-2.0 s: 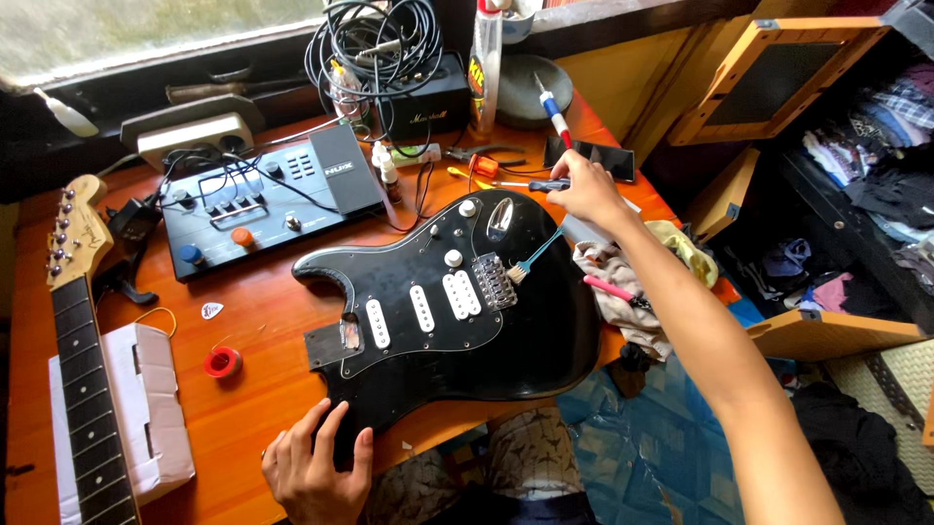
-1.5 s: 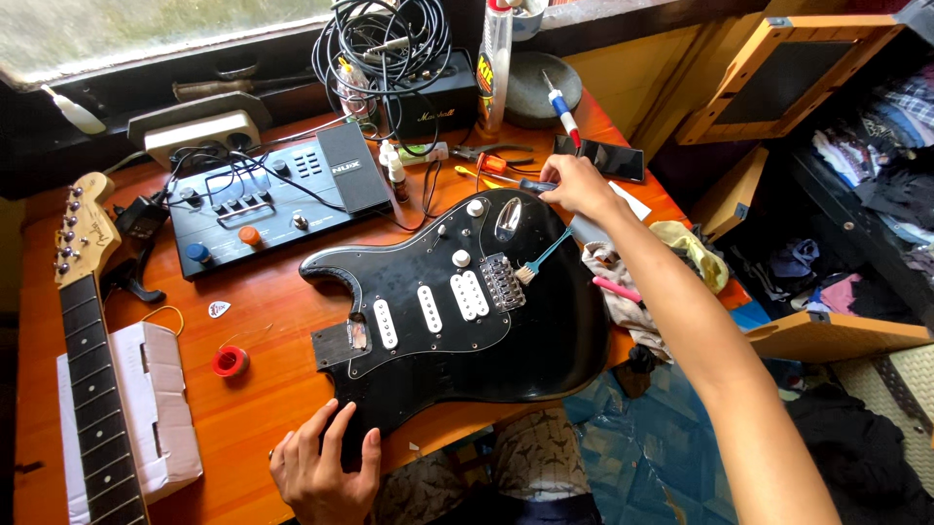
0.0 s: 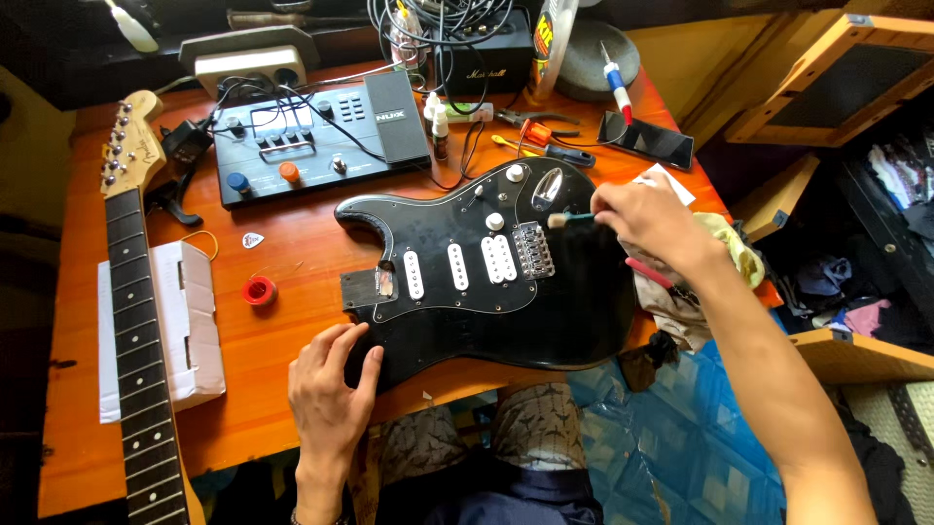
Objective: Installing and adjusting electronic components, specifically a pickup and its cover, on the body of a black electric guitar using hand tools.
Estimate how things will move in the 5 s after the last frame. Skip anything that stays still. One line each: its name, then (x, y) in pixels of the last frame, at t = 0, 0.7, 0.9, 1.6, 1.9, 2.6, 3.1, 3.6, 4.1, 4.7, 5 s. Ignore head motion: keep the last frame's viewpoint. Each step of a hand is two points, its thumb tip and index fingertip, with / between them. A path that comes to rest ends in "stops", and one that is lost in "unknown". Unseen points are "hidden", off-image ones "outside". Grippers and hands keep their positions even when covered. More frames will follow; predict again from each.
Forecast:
small teal brush: (581, 217) (528, 241) (528, 228) (530, 206) (531, 210) (556, 236) (554, 216) (520, 213) (539, 266) (598, 222) (564, 247)
left hand: (376, 350)/(366, 329) (361, 350)/(351, 334) (364, 350)/(354, 334) (364, 347)/(355, 332) (364, 347)/(357, 332) (363, 349)/(355, 332) (362, 348)/(364, 339) (364, 355)/(365, 343) (363, 353)/(363, 342) (404, 367)/(387, 329) (408, 366)/(392, 327)
right hand: (594, 223)/(598, 223) (513, 226)/(519, 232) (511, 229)/(523, 238) (518, 204)/(531, 207) (523, 202)/(536, 204) (552, 207)/(554, 215) (548, 202)/(553, 203) (502, 215)/(512, 215) (529, 260)/(534, 262) (604, 220)/(609, 227) (567, 265)/(576, 260)

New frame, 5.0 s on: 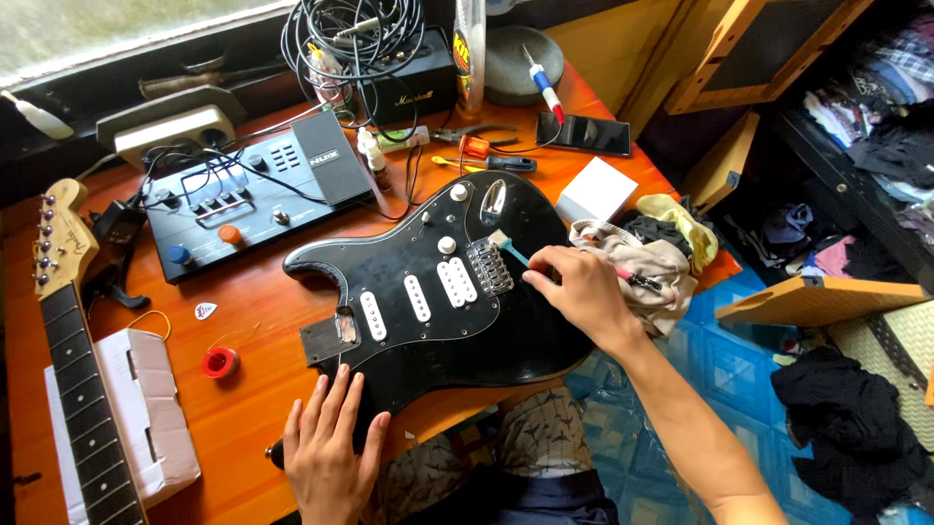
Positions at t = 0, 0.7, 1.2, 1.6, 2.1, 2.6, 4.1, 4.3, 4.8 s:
small white cardboard box: (595, 195) (590, 189) (586, 176) (556, 198) (549, 210) (499, 270) (477, 348) (461, 340) (458, 339)
left hand: (384, 410)/(360, 374) (401, 407)/(389, 376) (441, 396)/(431, 361) (464, 381)/(455, 344) (475, 381)/(465, 343) (527, 346)/(444, 270) (491, 394)/(444, 327) (469, 380)/(429, 323) (462, 381)/(425, 327)
right hand: (526, 275)/(534, 269) (587, 222)/(609, 161) (583, 193)/(602, 139) (550, 219)/(565, 161) (543, 237)/(561, 171) (496, 298)/(510, 215) (504, 288)/(488, 271) (479, 322)/(457, 326) (503, 356)/(514, 350)

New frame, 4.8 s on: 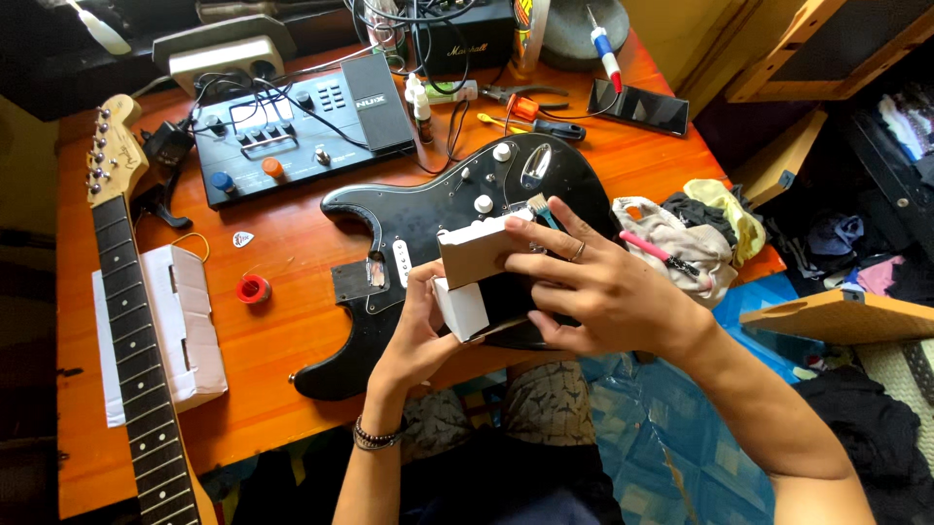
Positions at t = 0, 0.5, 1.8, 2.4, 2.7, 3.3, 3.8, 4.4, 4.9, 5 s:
small white cardboard box: (486, 289) (484, 286) (488, 288) (483, 289) (474, 288) (473, 293) (473, 310) (471, 331) (466, 322) (469, 319)
left hand: (483, 332)/(453, 276) (488, 323)/(453, 273) (479, 317)/(458, 269) (477, 325)/(457, 265) (462, 316)/(451, 261) (469, 335)/(460, 273) (455, 358)/(447, 299) (456, 379)/(440, 312) (451, 368)/(437, 310) (449, 371)/(433, 308)
right hand: (531, 307)/(542, 304) (531, 273)/(537, 297) (466, 305)/(501, 309) (476, 332)/(503, 321) (470, 338)/(483, 320) (467, 341)/(489, 320) (504, 358)/(497, 339) (503, 349)/(514, 354) (512, 336)/(514, 342) (513, 329)/(512, 334)

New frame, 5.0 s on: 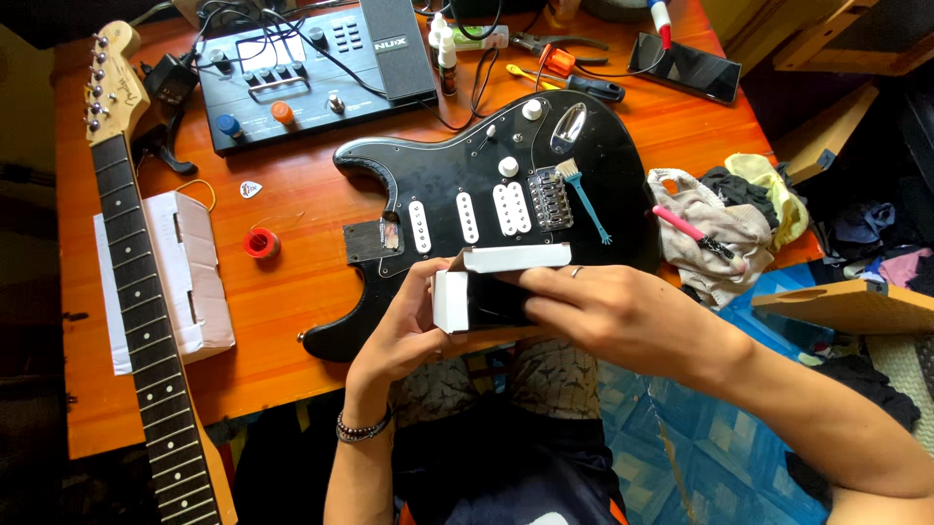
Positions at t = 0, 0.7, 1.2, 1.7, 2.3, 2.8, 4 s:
small white cardboard box: (490, 292) (503, 291) (502, 290) (493, 304) (492, 301) (487, 273) (525, 58)
left hand: (464, 342)/(450, 276) (465, 340)/(459, 278) (466, 341)/(459, 276) (466, 348)/(456, 283) (460, 348)/(453, 283) (467, 323)/(451, 255) (496, 139)/(470, 71)
right hand: (542, 308)/(539, 313) (555, 282)/(536, 282) (551, 275)/(529, 253) (538, 299)/(507, 302) (540, 297)/(508, 296) (500, 285)/(489, 288) (546, 128)/(546, 26)

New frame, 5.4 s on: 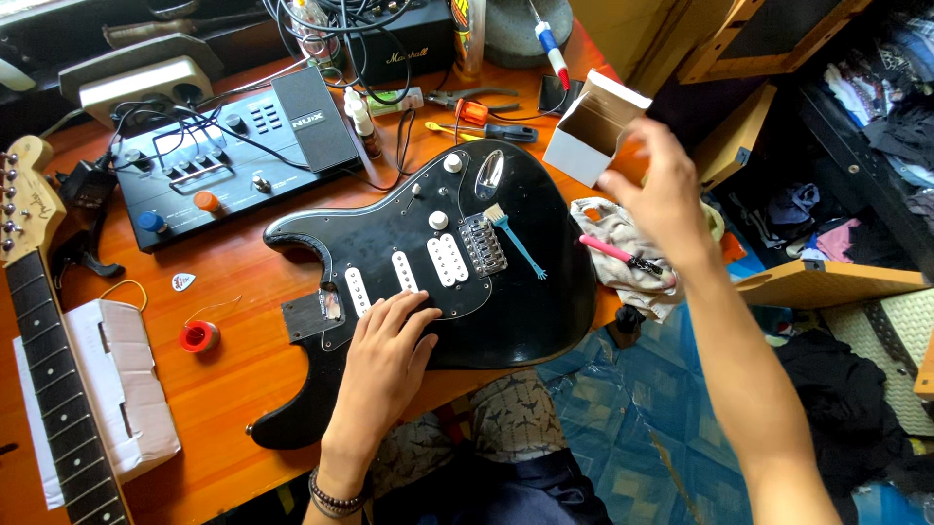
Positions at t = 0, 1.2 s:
left hand: (434, 337)/(437, 314) (335, 378)/(331, 335)
right hand: (602, 178)/(637, 122) (475, 270)/(492, 235)

